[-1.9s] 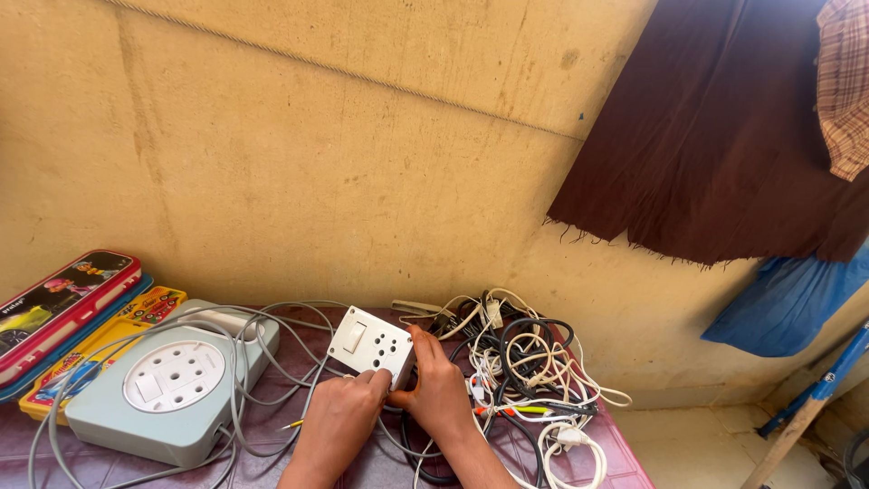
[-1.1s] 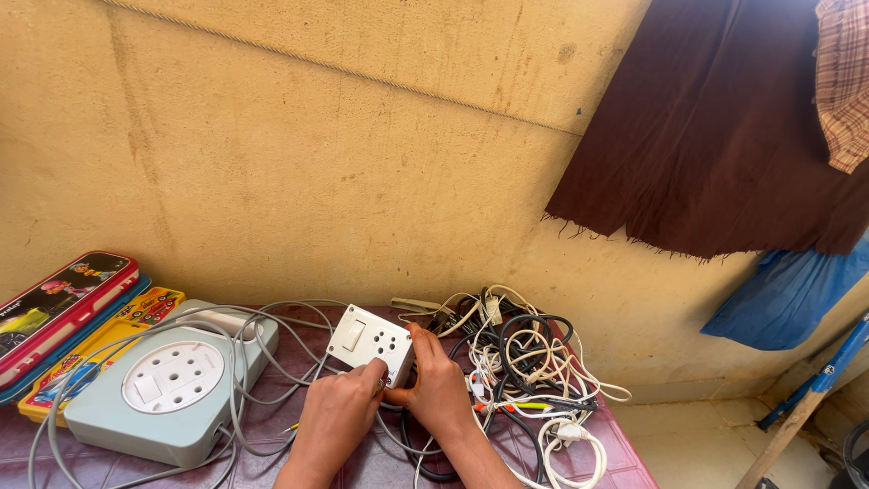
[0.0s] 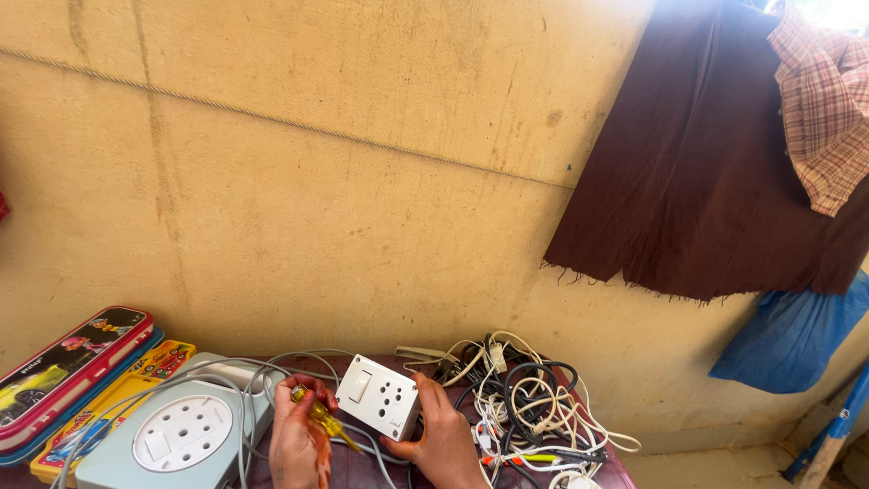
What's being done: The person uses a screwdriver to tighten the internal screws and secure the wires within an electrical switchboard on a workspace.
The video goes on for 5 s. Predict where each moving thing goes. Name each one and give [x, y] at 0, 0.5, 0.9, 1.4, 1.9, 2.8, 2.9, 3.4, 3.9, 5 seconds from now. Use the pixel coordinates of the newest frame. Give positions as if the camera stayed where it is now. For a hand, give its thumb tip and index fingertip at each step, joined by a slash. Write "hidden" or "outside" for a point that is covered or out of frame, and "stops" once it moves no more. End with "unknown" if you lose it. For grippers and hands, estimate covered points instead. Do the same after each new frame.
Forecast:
yellow screwdriver: [323, 418] [318, 400] [347, 408] [347, 412] [346, 409] [358, 411] [359, 411] [361, 405] stops
left hand: [308, 393]/[310, 380] [333, 391]/[328, 374] [331, 388]/[337, 379] [321, 385]/[338, 383] [319, 384]/[336, 385] [353, 401]/[350, 383] [358, 404]/[353, 384] [348, 401]/[347, 371] [356, 397]/[338, 387] [347, 393]/[349, 376]

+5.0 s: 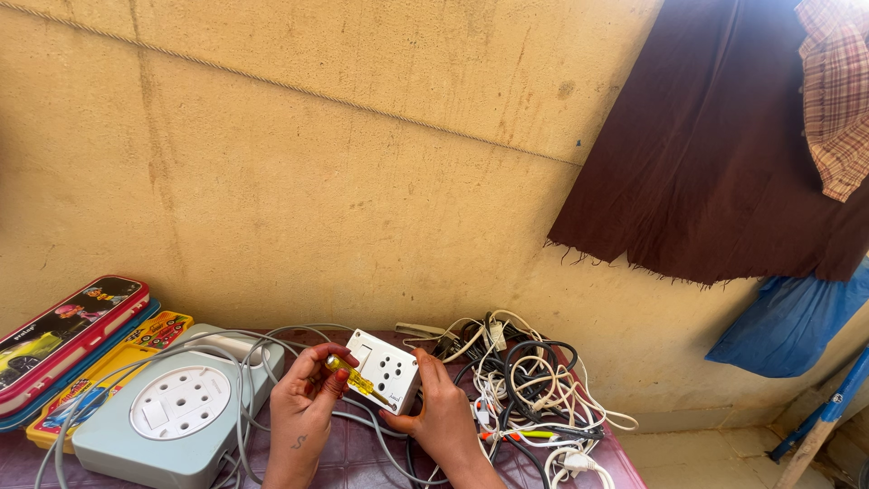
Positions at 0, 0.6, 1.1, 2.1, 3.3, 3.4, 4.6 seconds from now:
yellow screwdriver: [358, 382] [362, 384] [362, 391] [385, 409] [388, 405] [387, 404] [380, 404]
left hand: [345, 371]/[347, 353] [353, 379]/[359, 358] [372, 391]/[352, 378] [386, 416]/[385, 401] [386, 414]/[383, 395] [386, 412]/[383, 394] [391, 407]/[381, 399]

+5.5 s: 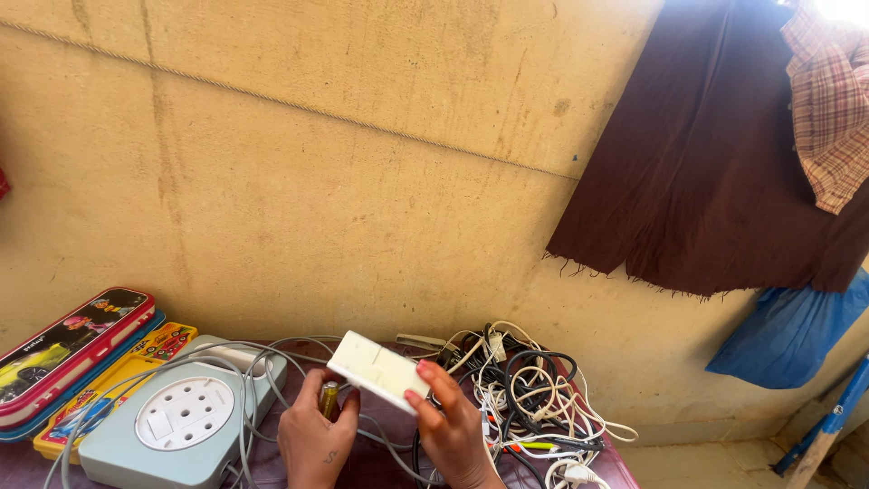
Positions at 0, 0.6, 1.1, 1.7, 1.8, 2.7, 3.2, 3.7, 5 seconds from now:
white switch and socket box: [379, 372] [381, 381] [384, 400] [388, 393] [390, 388] [426, 342] [424, 345] stops
yellow screwdriver: [329, 402] [329, 399] [329, 399] [330, 400] [332, 399] [336, 400] [379, 388] [387, 394] [386, 395]
left hand: [355, 390]/[335, 375] [374, 404]/[347, 373] [381, 402]/[349, 390] [378, 405]/[355, 378] [379, 399]/[345, 366] [291, 370]/[315, 375] [377, 392]/[375, 374] [384, 395]/[383, 380] [383, 393]/[381, 380]
right hand: [416, 405]/[404, 398] [405, 413]/[420, 352] [398, 433]/[422, 342] [411, 412]/[410, 377] [411, 410]/[413, 374] [438, 364]/[450, 355] [435, 368]/[446, 357] stops

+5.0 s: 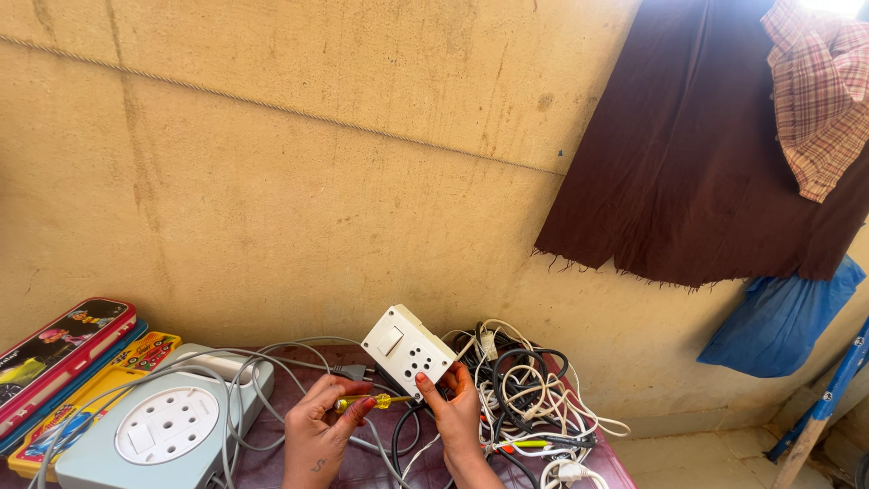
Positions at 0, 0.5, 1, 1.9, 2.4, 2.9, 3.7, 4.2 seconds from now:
left hand: [371, 400]/[370, 386] [370, 397]/[368, 384] [369, 396]/[367, 385] [381, 406]/[345, 411] [383, 426]/[361, 382] [374, 417]/[354, 404] [364, 413]/[360, 392] [362, 409]/[361, 393]

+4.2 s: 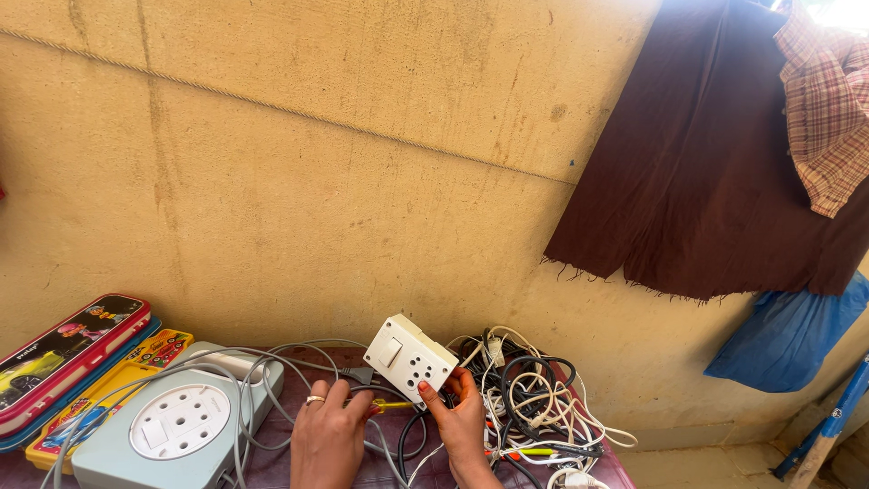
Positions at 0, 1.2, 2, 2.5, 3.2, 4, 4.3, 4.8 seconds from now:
left hand: [368, 411]/[368, 395] [386, 422]/[365, 391] [380, 425]/[375, 405] [376, 423]/[368, 407] [383, 424]/[375, 410] [383, 426]/[375, 416] [383, 426]/[374, 416] [375, 415]/[372, 404]

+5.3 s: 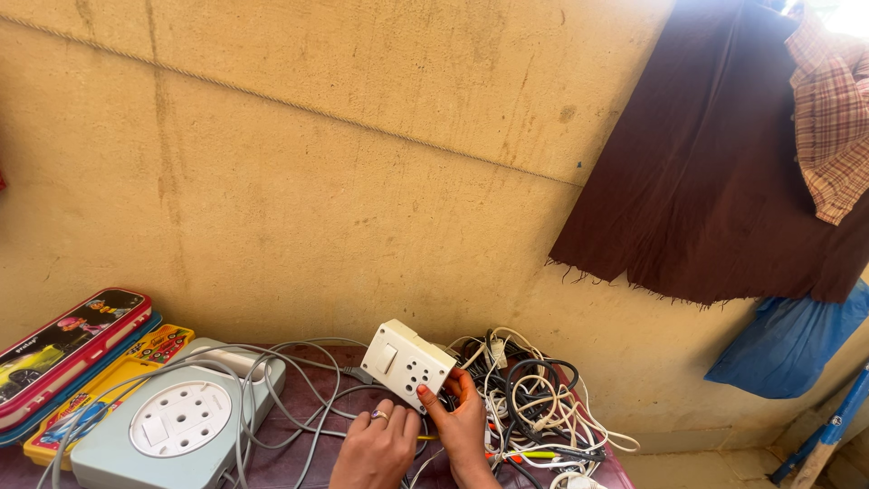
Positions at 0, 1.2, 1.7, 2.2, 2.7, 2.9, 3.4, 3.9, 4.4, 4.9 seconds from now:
white switch and socket box: [409, 367] [372, 400] [370, 397] [369, 397] [372, 395] [371, 396] [370, 393] [373, 391] [378, 389] [345, 385]
yellow screwdriver: [424, 437] [323, 405] [322, 401] [324, 402] [333, 405] [334, 405] [335, 406] [336, 406] [321, 415] [281, 404]
left hand: [403, 424]/[401, 430] [360, 390]/[334, 394] [357, 387]/[331, 396] [357, 389]/[333, 397] [368, 394]/[337, 391] [368, 393]/[337, 390] [368, 393]/[336, 389] [369, 394]/[339, 382] [364, 414]/[344, 371] [325, 389]/[307, 372]
right hand: [419, 388]/[439, 371] [428, 389]/[432, 385] [418, 400]/[420, 393] [417, 396]/[426, 395] [419, 400]/[428, 398] [420, 399]/[428, 399] [420, 402]/[424, 395] [422, 399]/[428, 399] [439, 410]/[443, 374] [400, 485]/[393, 467]

